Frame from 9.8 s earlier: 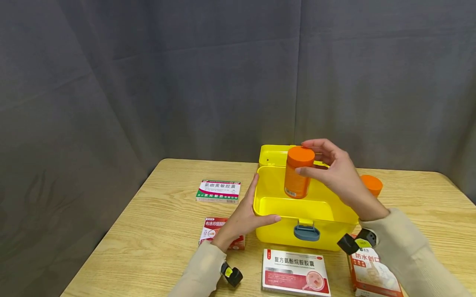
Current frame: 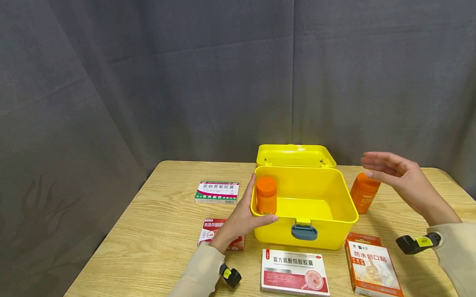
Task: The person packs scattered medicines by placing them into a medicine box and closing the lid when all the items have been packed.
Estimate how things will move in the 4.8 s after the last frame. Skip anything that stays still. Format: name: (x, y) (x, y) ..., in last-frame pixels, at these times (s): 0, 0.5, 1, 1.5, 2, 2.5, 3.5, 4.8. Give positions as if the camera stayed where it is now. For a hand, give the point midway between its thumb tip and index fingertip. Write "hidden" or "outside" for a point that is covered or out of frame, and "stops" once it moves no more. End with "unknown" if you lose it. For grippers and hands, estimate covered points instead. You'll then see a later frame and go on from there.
orange medicine bottle: (364, 193) (364, 193) (364, 193) (363, 193) (364, 193) (364, 193) (373, 190) (381, 187)
right hand: (359, 164) (363, 171) (364, 176) (363, 180) (360, 181) (360, 181) (371, 177) (378, 172)

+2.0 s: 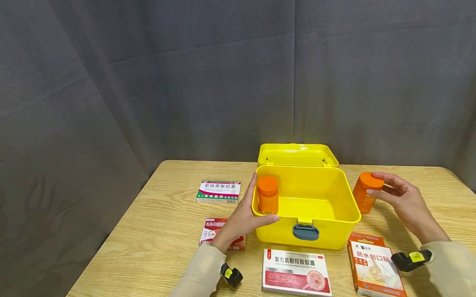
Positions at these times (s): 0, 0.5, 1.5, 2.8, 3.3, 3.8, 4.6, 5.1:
orange medicine bottle: (367, 192) (367, 192) (376, 190) (384, 186) (384, 182) (387, 178) (384, 172) (371, 168)
right hand: (363, 181) (363, 181) (374, 176) (381, 171) (383, 167) (384, 164) (381, 157) (367, 153)

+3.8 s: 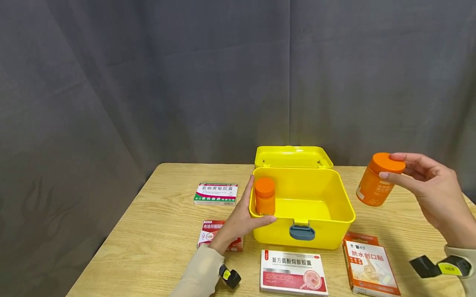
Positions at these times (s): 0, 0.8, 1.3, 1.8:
orange medicine bottle: (379, 179) (375, 173) (364, 169) (349, 167)
right hand: (377, 165) (374, 159) (360, 155) (347, 154)

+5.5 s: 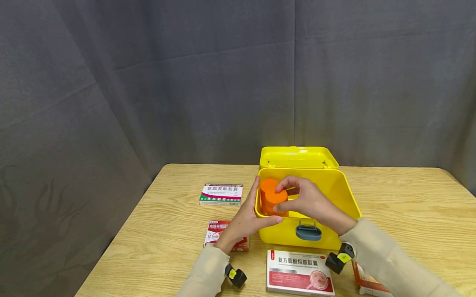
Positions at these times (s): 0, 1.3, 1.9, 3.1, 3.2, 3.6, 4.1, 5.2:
right hand: (275, 197) (274, 206) (275, 205) (352, 193) (358, 194) (378, 201) (392, 210) (386, 228)

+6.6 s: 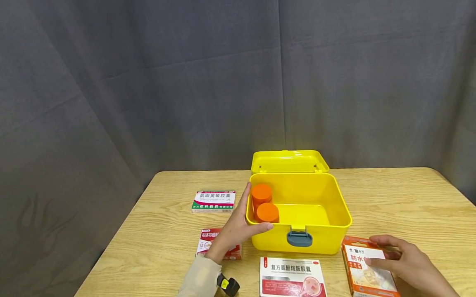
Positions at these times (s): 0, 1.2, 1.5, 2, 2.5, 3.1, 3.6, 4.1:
orange and white bandage box: (369, 269) (367, 272) (367, 274) (376, 280) (380, 286) (378, 281) (379, 264) (384, 251)
right hand: (360, 243) (356, 253) (356, 252) (366, 253) (366, 256) (370, 245) (381, 234) (389, 227)

